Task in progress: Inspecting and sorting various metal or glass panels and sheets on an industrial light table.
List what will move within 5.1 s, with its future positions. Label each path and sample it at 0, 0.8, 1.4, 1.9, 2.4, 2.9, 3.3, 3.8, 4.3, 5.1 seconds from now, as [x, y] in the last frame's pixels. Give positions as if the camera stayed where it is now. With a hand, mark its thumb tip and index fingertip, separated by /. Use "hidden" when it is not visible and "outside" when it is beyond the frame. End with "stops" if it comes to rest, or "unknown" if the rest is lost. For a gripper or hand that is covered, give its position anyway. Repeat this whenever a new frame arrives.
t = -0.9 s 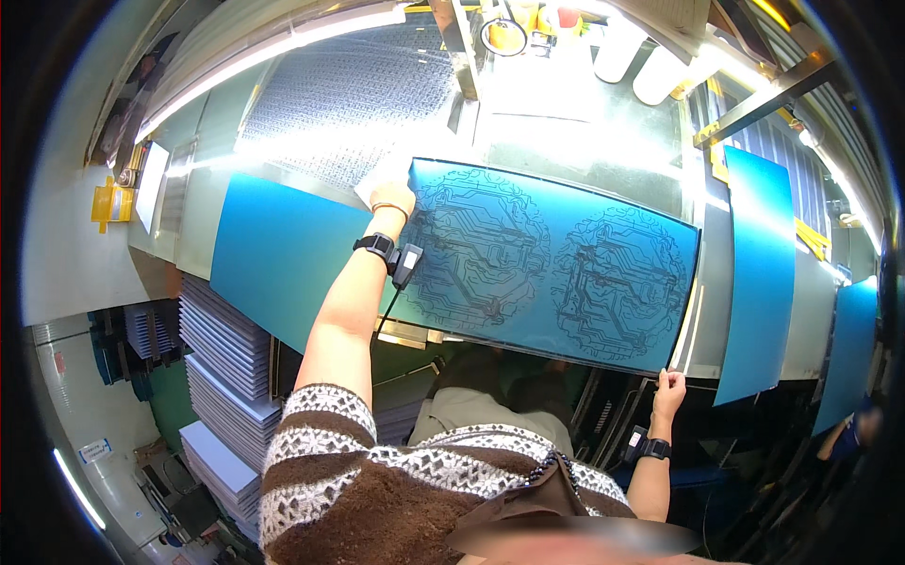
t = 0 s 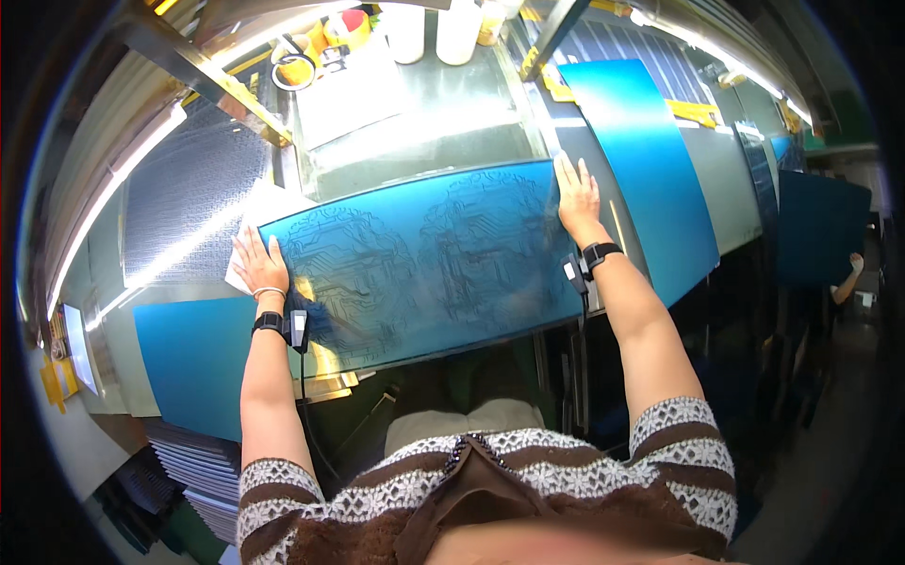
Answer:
transparent film with two circular circuit patterns: [421, 266] [440, 281] [455, 280] hidden hidden hidden hidden hidden hidden hidden
blue rectangular panel: [421, 266] [421, 266] [453, 275] [500, 319] [474, 265] [517, 272] stops
blue rectangular panel: [651, 169] [651, 169] [651, 169] [651, 169] [651, 169] [644, 181] [748, 273] [662, 264] [639, 253] [660, 143]
transparent film with two dense circular circuit patterns: hidden hidden hidden hidden hidden hidden hidden [655, 256] [705, 273] [657, 241]
left hand: [273, 241]/[251, 226] [314, 363]/[276, 364] [332, 377]/[343, 380] [165, 397]/[186, 387] [411, 322]/[367, 286] [409, 310]/[370, 277] [675, 234]/[673, 239] [601, 243]/[610, 256] [609, 245]/[607, 253] [597, 153]/[619, 174]
right hand: [569, 191]/[563, 164] [571, 337]/[584, 300] [615, 305]/[603, 286] [702, 237]/[696, 229] [603, 165]/[603, 163] [686, 264]/[678, 266] [737, 368]/[739, 359] [598, 368]/[618, 337] [690, 328]/[689, 323] [757, 369]/[756, 352]

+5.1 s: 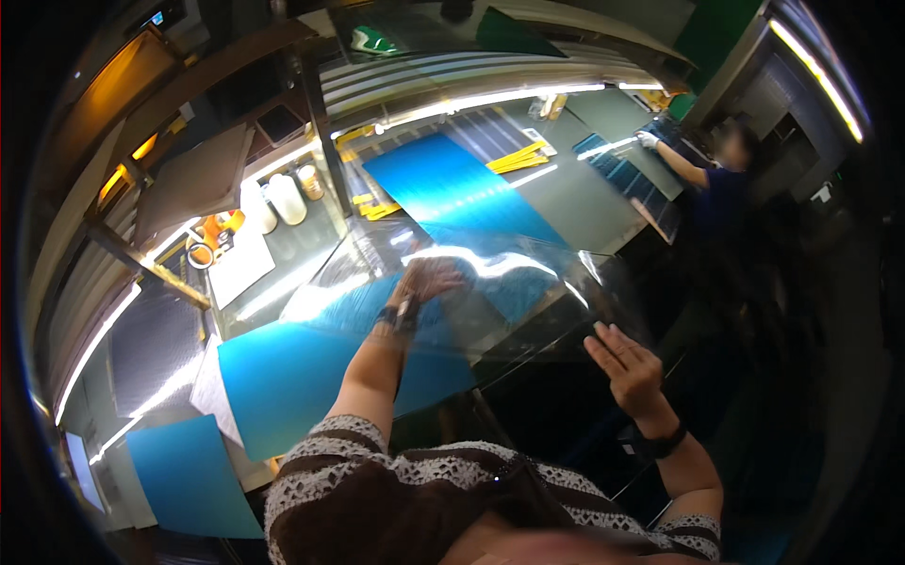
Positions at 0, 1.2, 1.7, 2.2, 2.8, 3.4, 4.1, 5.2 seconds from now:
transparent film with two dense circular circuit patterns: [460, 294] [341, 383] [339, 376] [339, 375] [334, 372] [347, 370] [341, 370] [359, 368]
left hand: [415, 247]/[447, 254] [221, 386]/[223, 388] [218, 374]/[220, 375] [220, 370]/[222, 370] [215, 363]/[212, 360] [234, 358]/[230, 361] [240, 358]/[228, 344] [266, 451]/[238, 453]
right hand: [611, 354]/[595, 340] [480, 395]/[481, 392] [482, 372]/[490, 374] [483, 377]/[490, 380] [484, 376]/[491, 376] [499, 379]/[504, 381] [435, 286]/[438, 266] [498, 371]/[503, 381]

